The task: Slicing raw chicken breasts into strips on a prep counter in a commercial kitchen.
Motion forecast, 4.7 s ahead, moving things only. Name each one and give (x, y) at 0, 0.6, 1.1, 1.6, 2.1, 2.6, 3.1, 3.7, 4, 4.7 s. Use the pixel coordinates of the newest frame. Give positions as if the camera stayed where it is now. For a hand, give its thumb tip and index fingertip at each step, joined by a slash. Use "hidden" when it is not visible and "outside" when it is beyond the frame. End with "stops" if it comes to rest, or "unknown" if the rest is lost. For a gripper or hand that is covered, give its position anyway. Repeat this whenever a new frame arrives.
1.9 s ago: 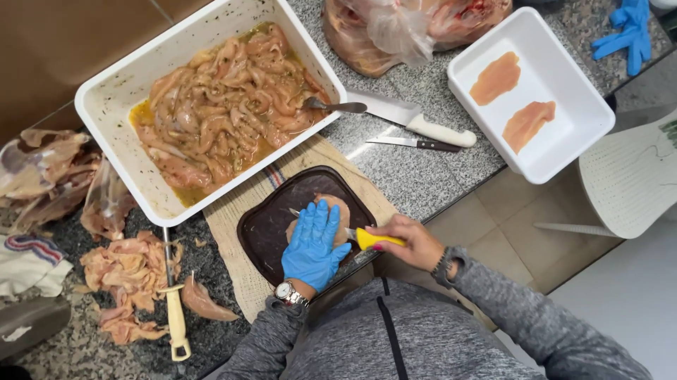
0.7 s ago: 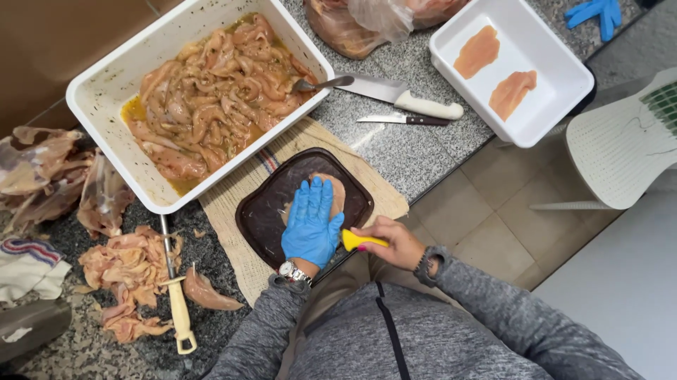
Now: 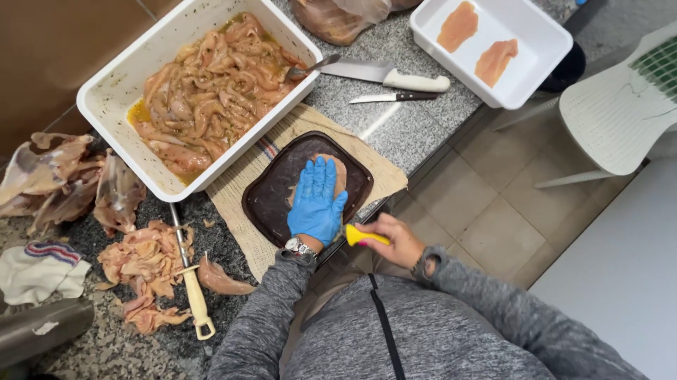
yellow-handled knife: (348, 233) (359, 266) (419, 262) (451, 233) (435, 228) (391, 238) (388, 229) (573, 169) (587, 179) (496, 129)
thin chicken fillet: hidden hidden hidden hidden hidden (299, 250) (317, 186) (548, 13) (486, 85) (516, 49)
left hand: (344, 195)/(330, 164) (347, 198)/(329, 165) (301, 192)/(302, 178) (338, 188)/(315, 189) (341, 197)/(322, 186) (281, 265)/(275, 251) (322, 196)/(312, 185) (531, 14)/(539, 1) (500, 65)/(509, 59) (461, 25)/(461, 23)
right hand: (364, 243)/(357, 227) (378, 279)/(371, 262) (442, 278)/(429, 262) (473, 251)/(464, 232) (453, 246)/(445, 227) (412, 251)/(404, 230) (406, 241)/(397, 222) (581, 190)/(579, 175) (602, 197)/(598, 185) (504, 152)/(502, 139)

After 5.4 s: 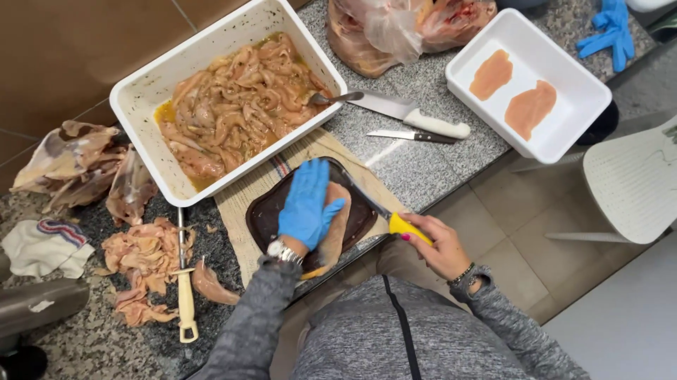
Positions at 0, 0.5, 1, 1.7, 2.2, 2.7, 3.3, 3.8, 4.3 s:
yellow-handled knife: (391, 220) (380, 218) (352, 196) (353, 207) (364, 223) (355, 232) (361, 266) (385, 295) (432, 277)
left hand: (344, 204)/(323, 166) (358, 229)/(332, 192) (361, 229)/(332, 190) (362, 229)/(334, 187) (357, 222)/(339, 186) (355, 220)/(339, 184) (357, 216)/(342, 182) (334, 204)/(331, 182) (347, 195)/(328, 191)
right hand: (408, 235)/(404, 215) (393, 233)/(387, 211) (366, 204)/(358, 188) (369, 213)/(359, 198) (383, 233)/(370, 218) (371, 243)/(362, 225) (375, 281)/(371, 263) (402, 308)/(396, 293) (447, 303)/(441, 282)

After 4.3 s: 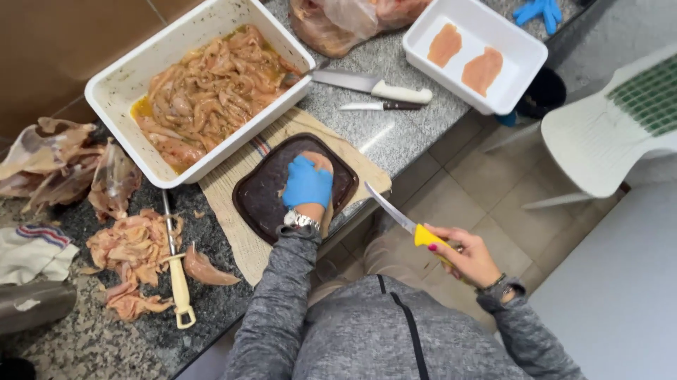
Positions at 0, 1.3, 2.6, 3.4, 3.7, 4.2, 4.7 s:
yellow-handled knife: (417, 231) (326, 219) (501, 164) (555, 128) (542, 119) (418, 163) (403, 196)
raw chicken breast: (317, 185) (317, 185) (317, 185) (317, 185) (317, 185) (317, 185) (315, 200)
thin chicken fillet: hidden (281, 211) (467, 7) (450, 54) stops
left hand: (327, 169)/(309, 168) (245, 202)/(246, 207) outside (471, 24)/(468, 23) outside (305, 160)/(301, 155) (320, 188)/(312, 178)
right hand: (433, 252)/(426, 235) (336, 234)/(332, 211) (507, 188)/(511, 162) (563, 148)/(566, 130) (551, 137)/(553, 117) (440, 181)/(431, 160) (420, 217)/(414, 194)

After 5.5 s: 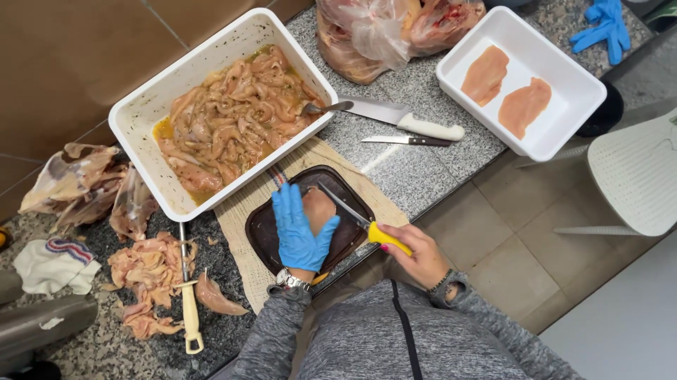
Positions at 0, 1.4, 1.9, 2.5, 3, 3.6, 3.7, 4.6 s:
yellow-handled knife: (371, 229) (339, 207) (356, 227) (350, 239) (370, 270) (411, 265) (399, 260) (416, 261)
left hand: (339, 221)/(297, 188) (350, 225)/(315, 192) (353, 225)/(319, 190) (346, 216)/(320, 186) (331, 206)/(315, 179) (331, 192)/(314, 191) (324, 189)/(312, 191) (401, 164)/(396, 161)
right hand: (386, 247)/(381, 223) (356, 220)/(349, 202) (373, 240)/(363, 220) (365, 253)/(359, 233) (386, 287)/(381, 270) (421, 290)/(419, 267) (410, 283)/(410, 260) (432, 281)/(423, 257)

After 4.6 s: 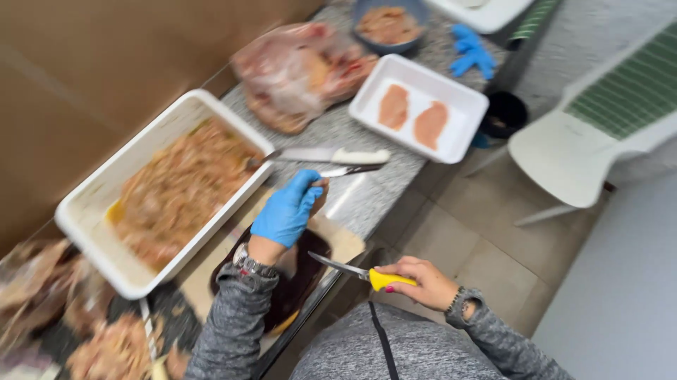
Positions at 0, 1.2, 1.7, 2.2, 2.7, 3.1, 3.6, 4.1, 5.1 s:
yellow-handled knife: (370, 275) (485, 201) (406, 239) (363, 245) (333, 261) (326, 251) (311, 224) (305, 251) (319, 219)
raw chicken breast: hidden hidden (295, 256) (278, 240) (274, 252) stops
thin chicken fillet: (317, 197) (433, 123) (433, 123) (433, 123) (433, 123) (433, 123) (433, 123) hidden hidden
left hand: (323, 189)/(321, 188) (387, 130)/(387, 129) (294, 250)/(292, 238) (268, 243)/(262, 237) (285, 257)/(271, 241) (285, 264)/(248, 253) (240, 266)/(239, 249) (232, 271)/(242, 249) (319, 234)/(295, 218)
right hand: (388, 290)/(376, 270) (495, 229)/(489, 206) (427, 258)/(418, 238) (385, 258)/(376, 243) (355, 274)/(344, 257) (349, 253)/(343, 241) (334, 226)/(332, 207) (284, 325)/(278, 318) (324, 229)/(323, 224)

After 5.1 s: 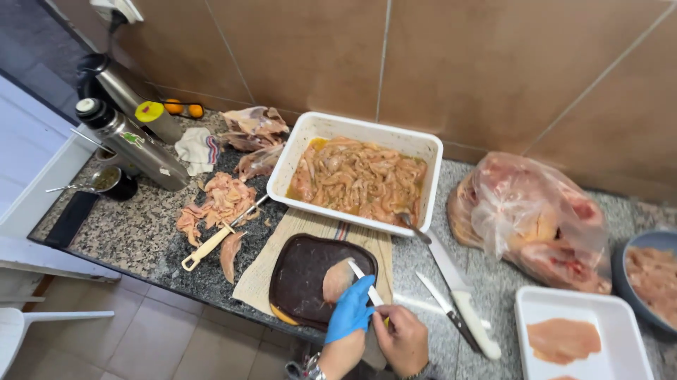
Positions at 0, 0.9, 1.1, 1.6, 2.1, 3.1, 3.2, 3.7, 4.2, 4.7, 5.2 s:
yellow-handled knife: (381, 308) (387, 312) (389, 314) (387, 315) (393, 309) (156, 304) (166, 300) (283, 301) (392, 308) (402, 310) (382, 310)
raw chicken breast: (338, 280) (338, 280) (338, 280) (338, 280) (338, 280) (338, 280) (338, 280) (338, 280) (345, 270) (365, 277) (353, 265)
left hand: (368, 312)/(372, 282) (322, 287)/(305, 267) (322, 296)/(308, 277) (338, 286)/(322, 270) (315, 292)/(306, 274) (77, 298)/(86, 292) (83, 290)/(93, 283) (245, 258)/(249, 254) (341, 270)/(343, 255) (360, 271)/(359, 270) (348, 275)/(343, 250)
right hand: (374, 315)/(379, 312) (375, 339)/(391, 316) (386, 355)/(407, 320) (388, 354)/(407, 327) (389, 330)/(400, 318) (170, 327)/(177, 322) (178, 322)/(183, 318) (287, 320)/(291, 314) (397, 333)/(392, 337) (405, 329)/(398, 325) (385, 324)/(387, 299)

